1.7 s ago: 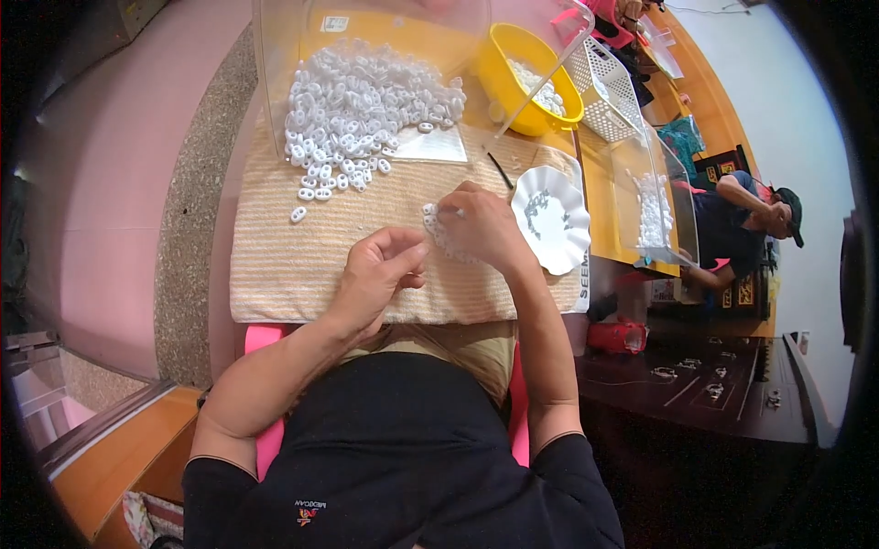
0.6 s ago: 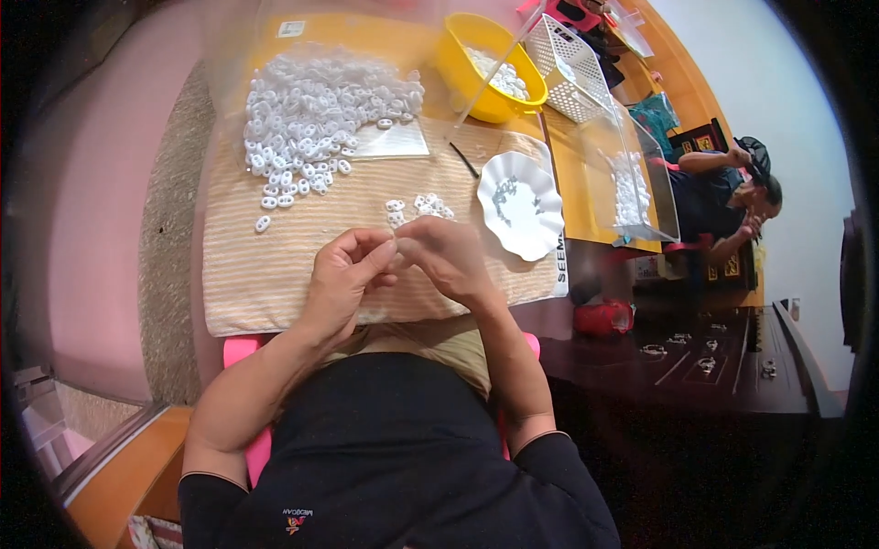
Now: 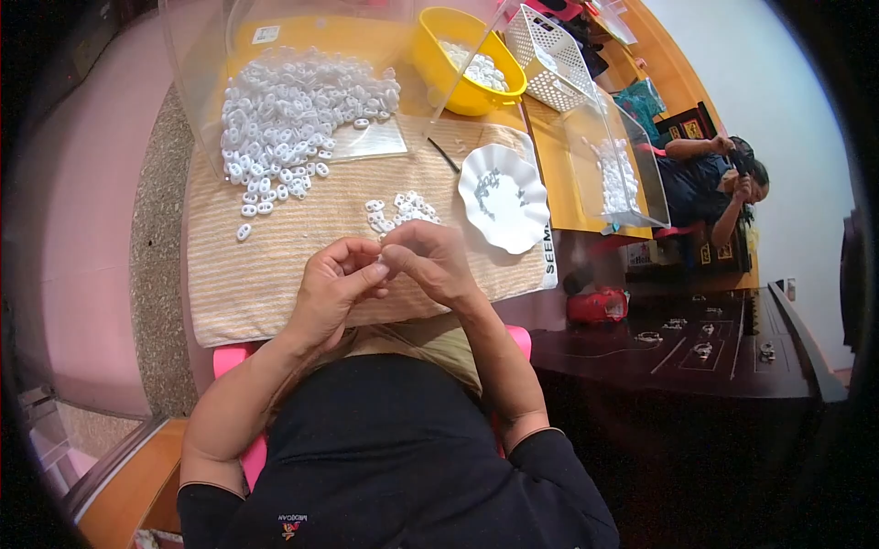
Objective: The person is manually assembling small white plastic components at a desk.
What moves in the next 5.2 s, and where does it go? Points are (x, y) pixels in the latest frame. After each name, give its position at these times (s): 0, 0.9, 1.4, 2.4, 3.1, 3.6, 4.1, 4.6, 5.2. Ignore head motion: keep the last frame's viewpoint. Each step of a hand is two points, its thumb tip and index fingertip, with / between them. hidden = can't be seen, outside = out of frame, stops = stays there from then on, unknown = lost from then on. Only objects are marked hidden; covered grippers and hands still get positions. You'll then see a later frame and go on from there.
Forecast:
right hand: (388, 250)/(385, 249) (508, 190)/(509, 189) (506, 183)/(504, 174) (493, 208)/(495, 205) (411, 258)/(406, 254) (404, 268)/(399, 264) (404, 270)/(397, 264) (403, 268)/(398, 265) (396, 271)/(394, 272)

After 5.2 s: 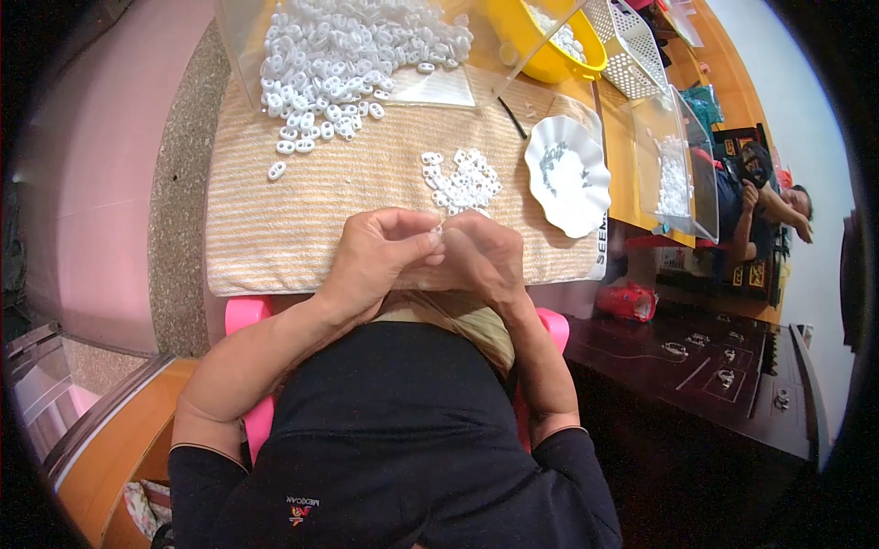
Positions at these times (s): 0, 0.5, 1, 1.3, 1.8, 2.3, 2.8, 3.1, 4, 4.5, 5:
white oval two-hole plastic shell: (376, 110) (376, 110) (376, 110) (376, 110) (378, 114) (381, 119) (383, 124) hidden hidden (454, 209) (453, 214)
left hand: (435, 238)/(438, 227) (437, 236)/(440, 226) (433, 227)/(437, 216) (431, 223)/(433, 211) stops
right hand: (446, 235)/(444, 236) (454, 231)/(446, 228) (467, 189)/(459, 179) (415, 129)/(416, 120) (380, 121)/(386, 117) (374, 122)/(377, 114) (397, 134)/(390, 122) (412, 133)/(408, 129) (466, 210)/(460, 184) (457, 223)/(451, 197) (457, 227)/(449, 200)

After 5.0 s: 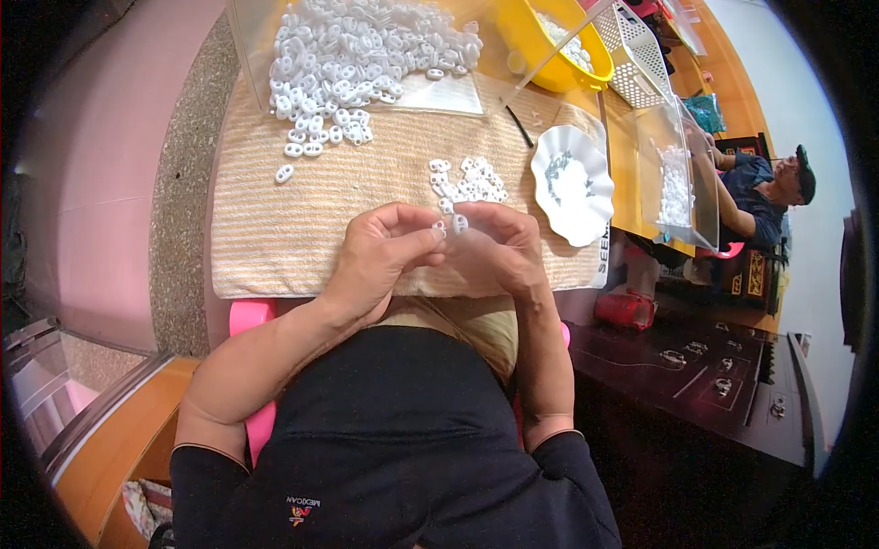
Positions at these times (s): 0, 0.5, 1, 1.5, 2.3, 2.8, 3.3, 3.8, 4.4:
small white plastic insert: (439, 229) (441, 230) (444, 233) (446, 233) (457, 242) (458, 254) (465, 250) hidden hidden
white oval two-hole plastic shell: (460, 222) (457, 227) (453, 232) (455, 232) (466, 243) (464, 256) (473, 252) hidden hidden
left hand: (437, 231)/(440, 223) (438, 234)/(439, 225) (440, 237)/(442, 227) (441, 236)/(443, 226) (452, 246)/(443, 247) (454, 255)/(444, 256) (452, 251)/(446, 251) (447, 236)/(443, 237) (445, 233)/(443, 235)
right hand: (463, 235)/(455, 208) (460, 240)/(451, 216) (458, 242)/(448, 217) (461, 242)/(450, 218) (469, 256)/(457, 227) (459, 269)/(452, 243) (462, 259)/(459, 247) (631, 136)/(639, 130) (550, 135)/(551, 128)

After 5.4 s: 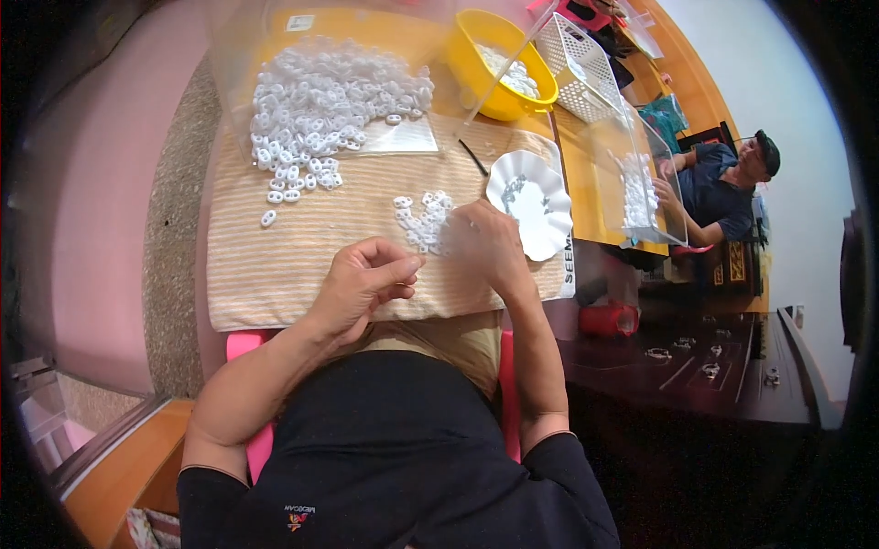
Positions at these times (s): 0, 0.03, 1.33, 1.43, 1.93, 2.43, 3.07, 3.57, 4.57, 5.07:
left hand: (412, 262)/(409, 263) (411, 262)/(408, 262) (418, 277)/(424, 266) stops
right hand: (456, 221)/(460, 217) (454, 222)/(458, 217) (432, 275)/(423, 266) (433, 276)/(424, 269) (527, 224)/(527, 214) (526, 219)/(522, 211) (523, 220)/(520, 213) (519, 217)/(517, 211) (521, 221)/(521, 215) (523, 226)/(522, 219)

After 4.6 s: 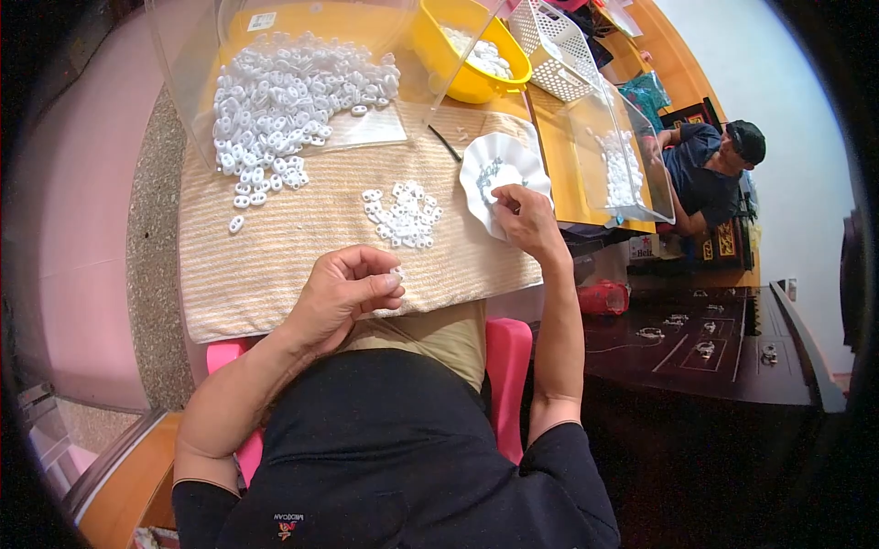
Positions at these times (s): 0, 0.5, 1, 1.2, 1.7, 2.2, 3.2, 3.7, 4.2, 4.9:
right hand: (499, 207)/(499, 201) (501, 212)/(500, 205) (416, 267)/(410, 265) (415, 268)/(410, 263) (412, 270)/(408, 269) (411, 272)/(407, 270) (406, 269)/(403, 271) stops

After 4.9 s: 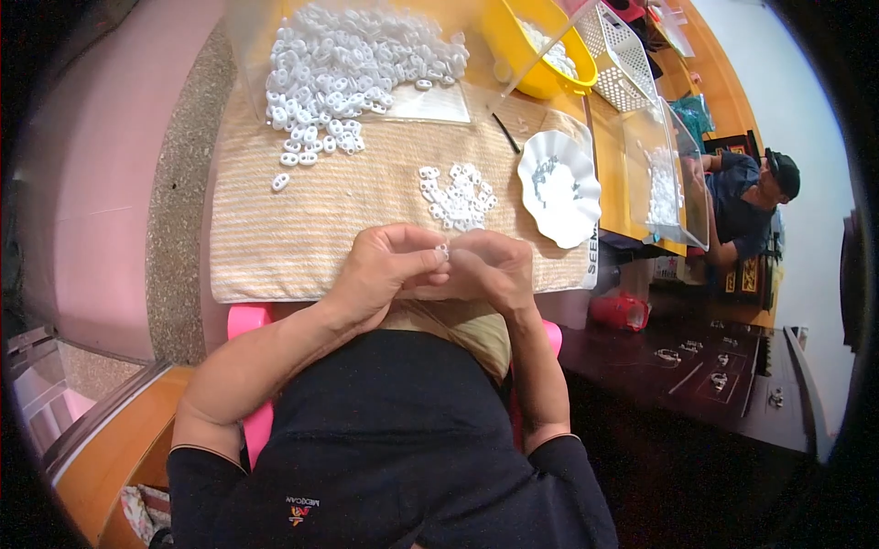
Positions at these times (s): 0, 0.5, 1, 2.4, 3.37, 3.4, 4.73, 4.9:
small white plastic insert: (442, 253) (439, 245) (440, 239) (443, 244) (442, 243) (443, 241) (434, 232) (434, 230)
left hand: (439, 252)/(443, 244) (436, 245)/(437, 236) (436, 241)/(438, 234) (441, 247)/(442, 239) (438, 244)/(439, 237) (438, 244)/(440, 237) (431, 232)/(437, 225) (428, 234)/(432, 221)
right hand: (456, 253)/(451, 247) (460, 170)/(457, 160) (430, 101)/(428, 94) (418, 95)/(423, 89) (466, 164)/(458, 156) (466, 165)/(458, 156) (446, 241)/(436, 218) (448, 241)/(439, 216)

